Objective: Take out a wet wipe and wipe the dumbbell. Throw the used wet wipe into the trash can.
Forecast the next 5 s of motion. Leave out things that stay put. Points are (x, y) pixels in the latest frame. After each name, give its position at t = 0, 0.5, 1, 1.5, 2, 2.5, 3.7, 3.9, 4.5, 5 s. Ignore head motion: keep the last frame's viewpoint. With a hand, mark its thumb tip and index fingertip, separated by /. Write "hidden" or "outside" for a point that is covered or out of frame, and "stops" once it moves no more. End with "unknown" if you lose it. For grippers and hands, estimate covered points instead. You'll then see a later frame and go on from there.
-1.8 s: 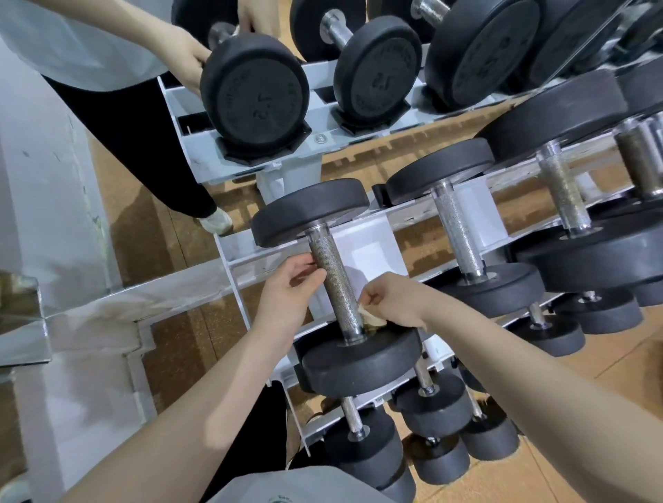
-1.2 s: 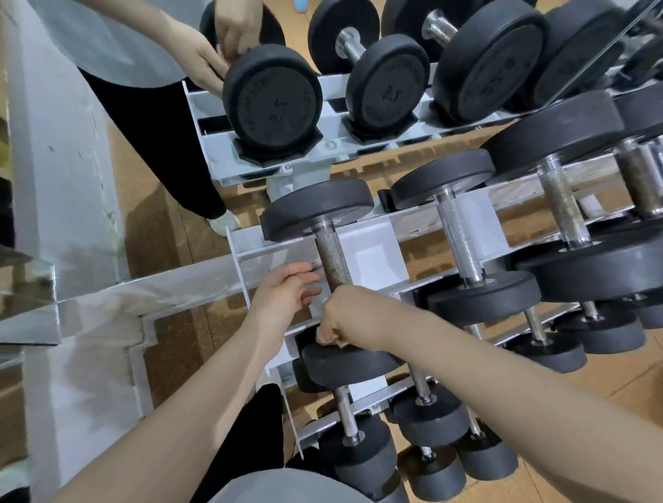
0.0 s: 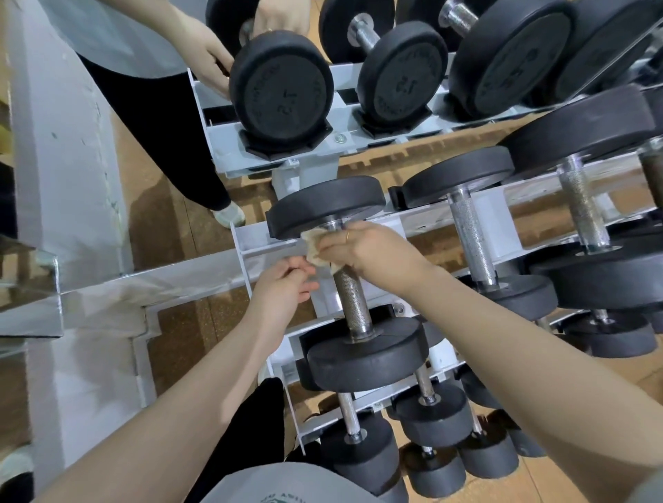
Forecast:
stained yellowish wet wipe: (319, 247) (333, 297) (323, 241) (359, 229) (331, 297) (444, 327) outside outside outside outside
left hand: (304, 266)/(316, 262) (298, 267)/(312, 257) (315, 265)/(319, 256) (330, 264)/(332, 255) (306, 255)/(305, 236) (410, 318)/(412, 280) outside outside outside outside
right hand: (339, 252)/(325, 255) (364, 303)/(346, 319) (351, 264)/(326, 257) (367, 242)/(359, 230) (353, 279)/(340, 278) (456, 324)/(440, 321) outside outside outside outside

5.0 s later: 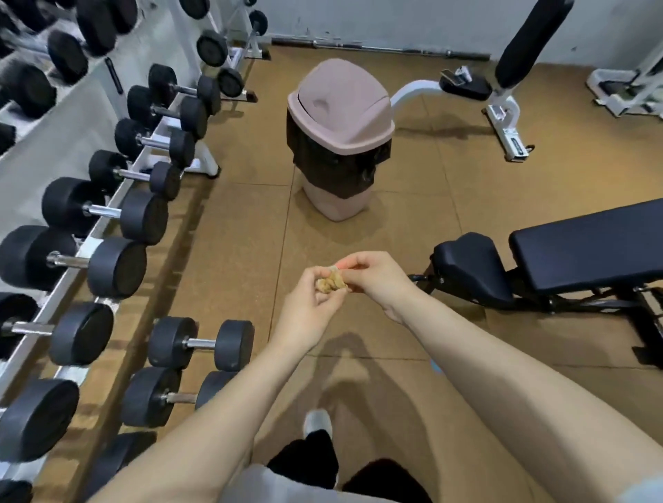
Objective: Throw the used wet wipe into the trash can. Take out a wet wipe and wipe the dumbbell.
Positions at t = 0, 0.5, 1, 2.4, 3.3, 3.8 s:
stained yellowish wet wipe: (330, 281) (330, 127) (324, 73) hidden hidden hidden
left hand: (345, 290)/(337, 275) (341, 124)/(336, 124) (326, 74)/(321, 72) (312, 104)/(313, 104) (257, 398)/(260, 382) outside
right hand: (336, 276)/(333, 272) (342, 124)/(333, 123) (339, 74)/(330, 71) (329, 89)/(322, 95) (218, 336)/(219, 348) outside

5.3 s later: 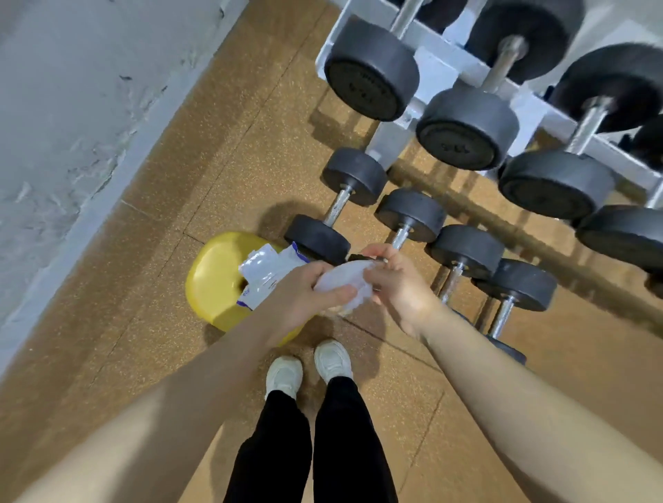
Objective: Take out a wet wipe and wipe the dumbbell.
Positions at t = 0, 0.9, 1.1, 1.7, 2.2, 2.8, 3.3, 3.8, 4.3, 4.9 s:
white wet wipe: (347, 284) outside outside outside outside outside outside outside outside outside
left hand: (354, 286)/(343, 289) outside outside outside outside outside outside outside outside outside
right hand: (365, 275)/(361, 256) outside outside outside outside outside outside outside outside outside

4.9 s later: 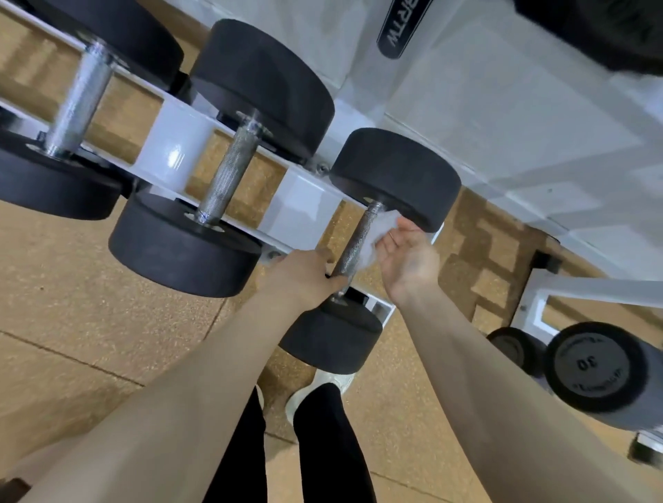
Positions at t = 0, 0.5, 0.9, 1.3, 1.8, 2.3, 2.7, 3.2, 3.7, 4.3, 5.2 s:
white wet wipe: (377, 236) (360, 245) (369, 223) (363, 249) (370, 226) (376, 239) (359, 224) (354, 213) (329, 261) (331, 270) (362, 269)
left hand: (345, 272)/(331, 252) (353, 272)/(339, 251) (352, 271)/(340, 250) (349, 275)/(339, 252) (345, 273)/(339, 252) (333, 259)/(329, 244) (334, 276)/(332, 267) (328, 285)/(325, 274) (326, 286)/(324, 277) (326, 285)/(322, 283) (324, 283)/(322, 274)
right hand: (395, 233)/(390, 219) (353, 249)/(355, 248) (370, 212)/(376, 214) (343, 265)/(346, 265) (347, 241)/(352, 241) (377, 247)/(378, 274) (368, 238)/(355, 217) (370, 240)/(353, 222) (341, 291)/(311, 274) (350, 299)/(320, 283) (381, 277)/(362, 257)

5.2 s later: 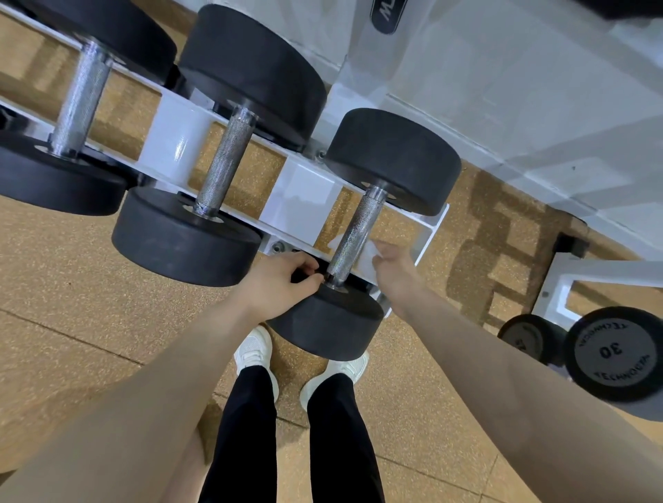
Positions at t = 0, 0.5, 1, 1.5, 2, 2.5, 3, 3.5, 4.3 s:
white wet wipe: (362, 255) (382, 236) (362, 248) (370, 218) (327, 243) (349, 206) (318, 260) (322, 240) (201, 141)
left hand: (321, 270)/(320, 261) (320, 270)/(320, 264) (317, 269)/(320, 271) (319, 270)/(319, 269) (319, 270)/(318, 270) (319, 269)/(317, 271) (310, 271)/(310, 253) (328, 248)/(330, 223) (167, 121)/(165, 130)
right hand: (381, 262)/(362, 243) (387, 240)/(387, 227) (378, 258)/(371, 237) (399, 242)/(369, 205) (350, 269)/(326, 250) (369, 224)/(360, 207) (353, 278)/(318, 277) (338, 238)/(316, 219) (257, 111)/(241, 113)

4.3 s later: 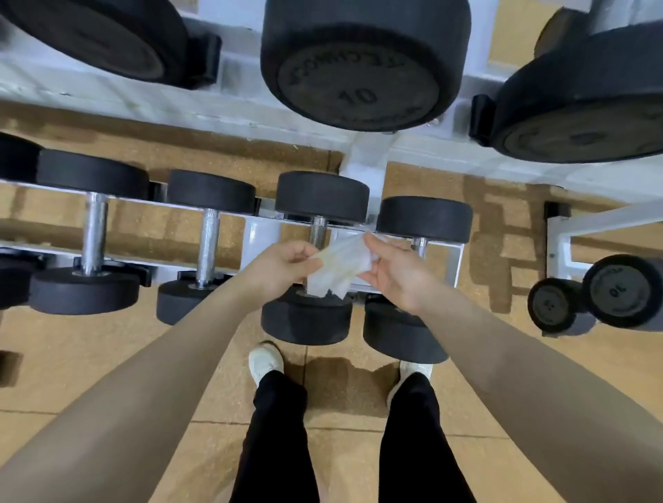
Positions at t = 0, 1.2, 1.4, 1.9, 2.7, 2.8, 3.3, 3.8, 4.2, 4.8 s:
white wet wipe: (340, 264) (325, 257) (316, 239) (310, 246) (310, 242) (310, 241) (330, 238) (311, 229) (313, 232) (316, 234)
left hand: (321, 261)/(324, 267) (285, 301)/(294, 290) (285, 312)/(296, 295) stops
right hand: (363, 237)/(352, 240) (330, 267)/(330, 256) (331, 244)/(321, 236) (325, 244)/(327, 235) (333, 230)/(317, 234) (338, 235)/(321, 232) (337, 244)/(326, 234) (310, 221)/(317, 231) (309, 237)/(322, 241) (306, 232)/(321, 235)

